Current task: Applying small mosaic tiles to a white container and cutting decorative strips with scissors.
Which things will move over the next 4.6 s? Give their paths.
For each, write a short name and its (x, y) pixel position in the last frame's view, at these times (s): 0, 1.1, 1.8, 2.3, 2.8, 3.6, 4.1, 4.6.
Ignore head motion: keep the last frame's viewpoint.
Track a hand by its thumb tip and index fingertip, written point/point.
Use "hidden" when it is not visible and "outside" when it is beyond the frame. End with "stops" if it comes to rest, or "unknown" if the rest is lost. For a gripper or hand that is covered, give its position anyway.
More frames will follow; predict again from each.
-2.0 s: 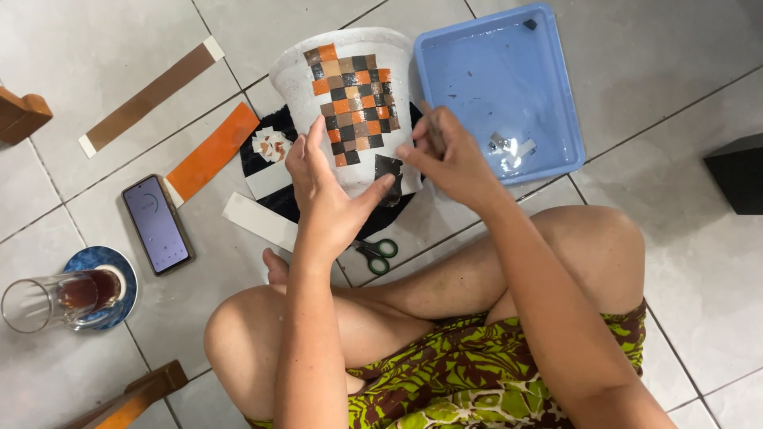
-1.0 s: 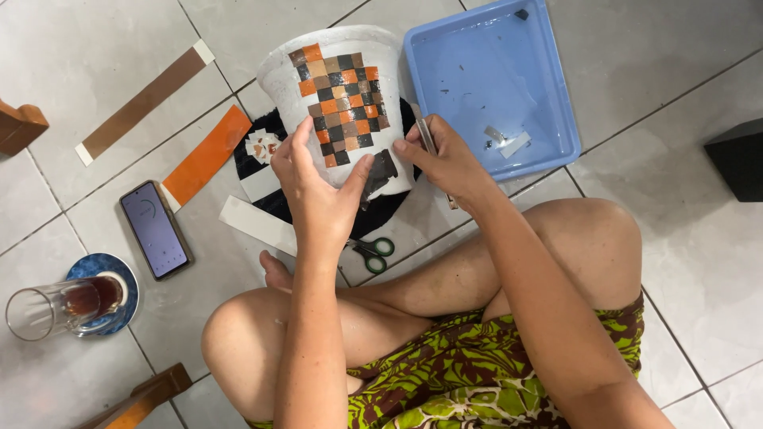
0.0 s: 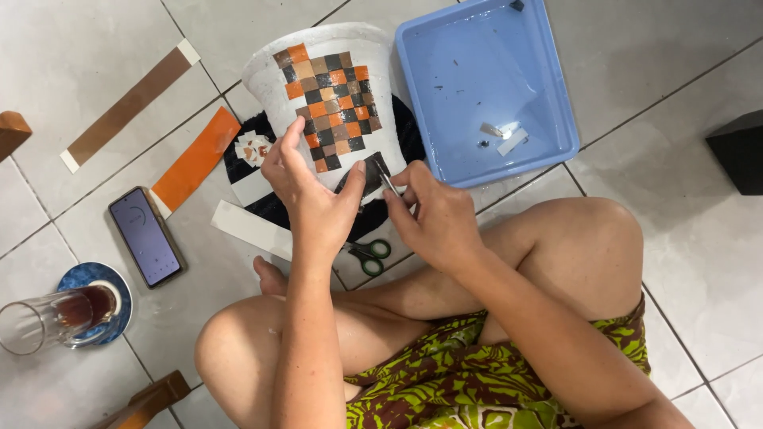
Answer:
slim metal craft knife: (399, 200) (404, 215) (419, 190) (445, 142) (443, 138) (421, 133) (418, 142) (419, 143)
black tile sheet: (370, 174) (369, 172) (368, 172) (366, 173) (368, 174) (364, 187) stops
left hand: (363, 167)/(303, 117) (369, 161)/(302, 120) (367, 164)/(303, 120) (372, 178)/(302, 120) (365, 175)/(297, 121) (378, 188)/(298, 118) (332, 163)/(293, 128) (286, 155)/(266, 139)
right hand: (390, 196)/(397, 186) (391, 197)/(393, 192) (408, 194)/(407, 188) (409, 154)/(412, 160) (422, 145)/(419, 138) (388, 133)/(395, 134) (383, 139)/(393, 140) (382, 138)/(394, 139)

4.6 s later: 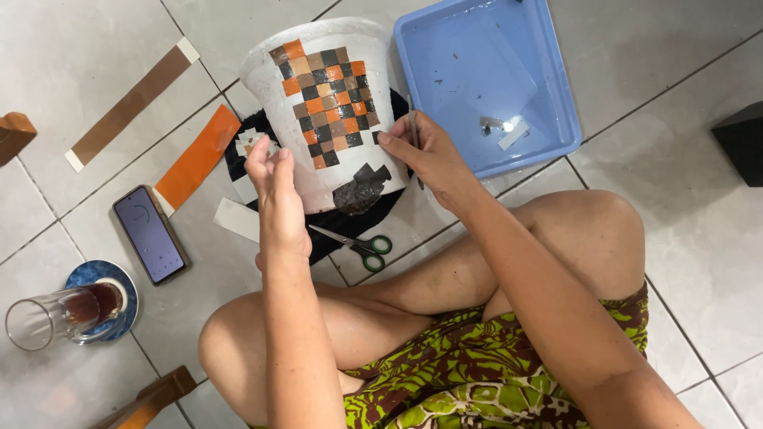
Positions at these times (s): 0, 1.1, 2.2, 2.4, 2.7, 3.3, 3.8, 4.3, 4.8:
slim metal craft knife: (416, 141) (411, 101) (398, 49) stops
small black square tile: (377, 137) (378, 86) (352, 52) stops
left hand: (282, 154)/(263, 139) (296, 143)/(276, 132) (295, 150)/(277, 135) stops
right hand: (379, 136)/(391, 136) (382, 81)/(391, 100) (358, 47)/(386, 49) (362, 47)/(386, 50) (360, 51)/(385, 51) (363, 49)/(383, 51) (362, 55)/(382, 51) (363, 46)/(382, 51) (363, 52)/(383, 49)

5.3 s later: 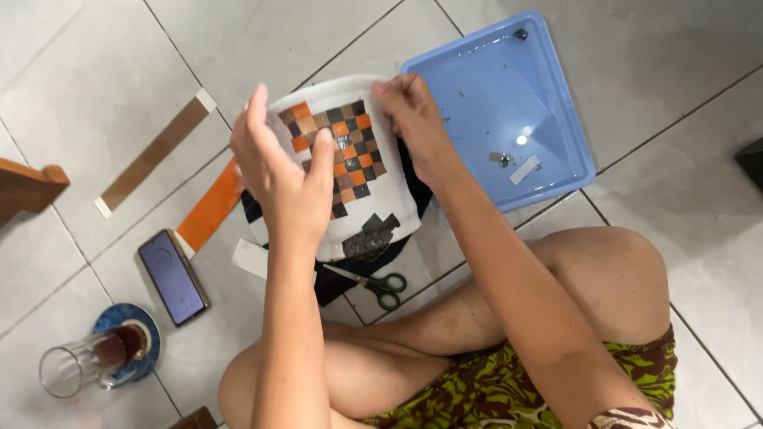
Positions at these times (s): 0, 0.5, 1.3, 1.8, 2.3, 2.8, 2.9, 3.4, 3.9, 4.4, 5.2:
white pot with mosaic tiles: (343, 163) (362, 160) (360, 159) (358, 158) (358, 157) (358, 157) (356, 157) (339, 166) (322, 179) stops
slim metal craft knife: (402, 97) (403, 97) (407, 95) (408, 93) (409, 93) (408, 94) (408, 94) (474, 107) (282, 93) (291, 101) (462, 210)
left hand: (322, 139)/(263, 93) (352, 112)/(322, 88) (348, 111)/(325, 87) (342, 110)/(325, 82) (346, 108)/(327, 85) (349, 106)/(327, 84) (334, 95)/(324, 74) (275, 134)/(269, 95) (348, 191)/(318, 143) (357, 182)/(316, 133) (307, 175)/(290, 114)
right hand: (378, 86)/(389, 96) (368, 87)/(387, 92) (379, 94)/(390, 94) (370, 100)/(388, 94) (370, 99)/(388, 94) (368, 100)/(388, 93) (370, 97)/(387, 93) (479, 121)/(478, 115) (307, 129)/(295, 137) (286, 123)/(280, 141) (436, 192)/(421, 193)

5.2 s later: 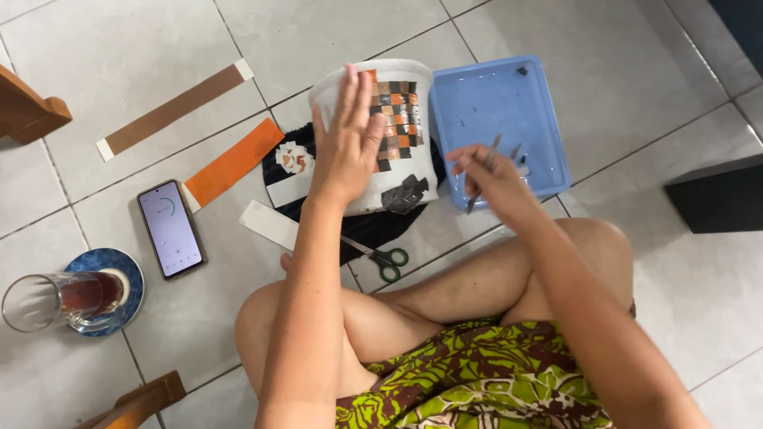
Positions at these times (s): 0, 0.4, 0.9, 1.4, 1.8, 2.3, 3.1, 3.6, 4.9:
slim metal craft knife: (484, 174) (466, 195) (465, 202) (458, 199) (458, 186) (434, 244) (416, 240) (435, 243) (435, 243)
wide salmon strip with white backing: (273, 226) (273, 226) (273, 226) (273, 226) (273, 226) (273, 226) (273, 226) (288, 228) (303, 197)
short white strip: (290, 189) (290, 189) (290, 189) (290, 189) (290, 189) (311, 173) (252, 143) (254, 143) (251, 135)
left hand: (379, 115)/(366, 70) (349, 159)/(327, 132) (396, 190)/(341, 171) (401, 189)/(345, 166) (379, 177)/(348, 167) (291, 190)/(286, 165) (267, 196)/(237, 170) (272, 208)/(243, 178) (270, 157)/(258, 163)
right hand: (464, 159)/(449, 161) (424, 187)/(432, 170) (426, 184)/(434, 173) (421, 179)/(434, 164) (426, 166)/(439, 158) (429, 246)/(419, 246) (415, 245)/(407, 226) (401, 274)/(384, 253) (404, 268)/(381, 245)

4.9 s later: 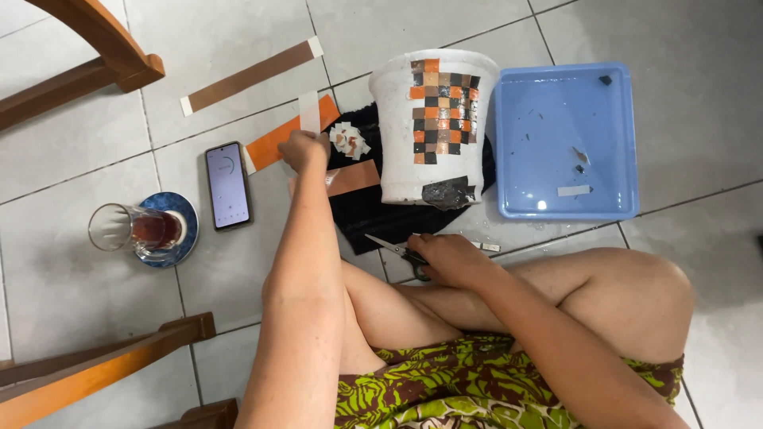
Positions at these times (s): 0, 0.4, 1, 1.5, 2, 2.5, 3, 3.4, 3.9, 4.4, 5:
green and black scissors: (403, 251) (407, 254) (414, 258) (466, 230) (477, 227) (483, 218) (490, 215) (489, 216) (488, 214) (486, 214) (484, 234)
wide salmon strip with white backing: (346, 180) (346, 180) (353, 173) (327, 148) (408, 213) (416, 220) (414, 221) (412, 224) (410, 223) (413, 224) (415, 248)
short white strip: (310, 113) (324, 116) (351, 157) stops
left hand: (324, 137)/(312, 141) (314, 128)/(314, 128) (325, 192)/(323, 179) (324, 170)/(321, 164) (405, 223)/(415, 199) (431, 204)/(434, 211) (424, 205)/(426, 213) (426, 206)/(427, 218) (423, 205)/(425, 214) (436, 203)/(437, 206) (452, 227)/(463, 208)
right hand: (428, 269)/(411, 241) (432, 272)/(416, 243) (439, 273)/(425, 251) (464, 261)/(456, 233) (478, 268)/(474, 232) (484, 260)/(478, 226) (492, 256)/(486, 229) (491, 258)/(486, 229) (489, 255)/(481, 226) (493, 253)/(483, 226) (493, 276)/(483, 244)

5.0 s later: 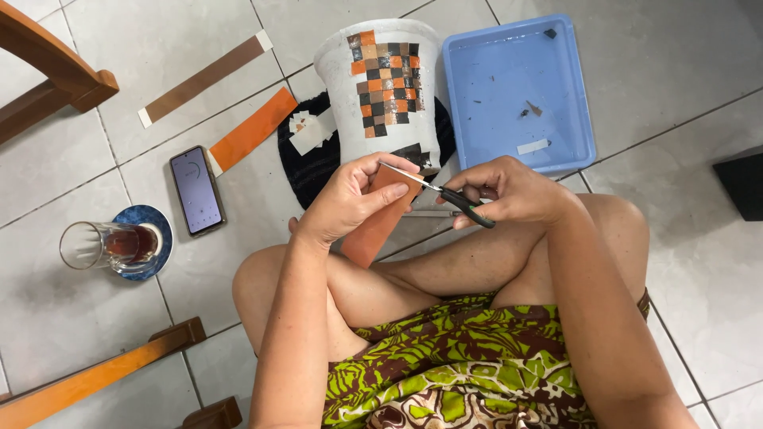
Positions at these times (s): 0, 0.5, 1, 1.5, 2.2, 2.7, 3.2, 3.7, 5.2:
green and black scissors: (442, 192) (444, 189) (473, 127) (460, 132) (494, 105) (495, 97) (501, 90) (446, 158) (447, 162)
wide salmon strip with white backing: (380, 218) (381, 218) (392, 219) (399, 221) (288, 138) (294, 157) (288, 161) (355, 168) (385, 171)
left hand: (406, 187)/(414, 167) (409, 190)/(415, 171) (415, 175)/(420, 161) (430, 180)/(434, 166) (284, 89)/(282, 89) (305, 111)/(292, 93) (264, 111)/(267, 100) (364, 133)/(357, 109) (398, 145)/(380, 112)
right hand: (456, 232)/(443, 202) (457, 232)/(443, 203) (450, 171)/(447, 142) (436, 175)/(444, 147) (464, 141)/(476, 122) (464, 132)/(475, 115) (481, 114)/(480, 108) (448, 193)/(438, 174) (451, 205)/(441, 180)

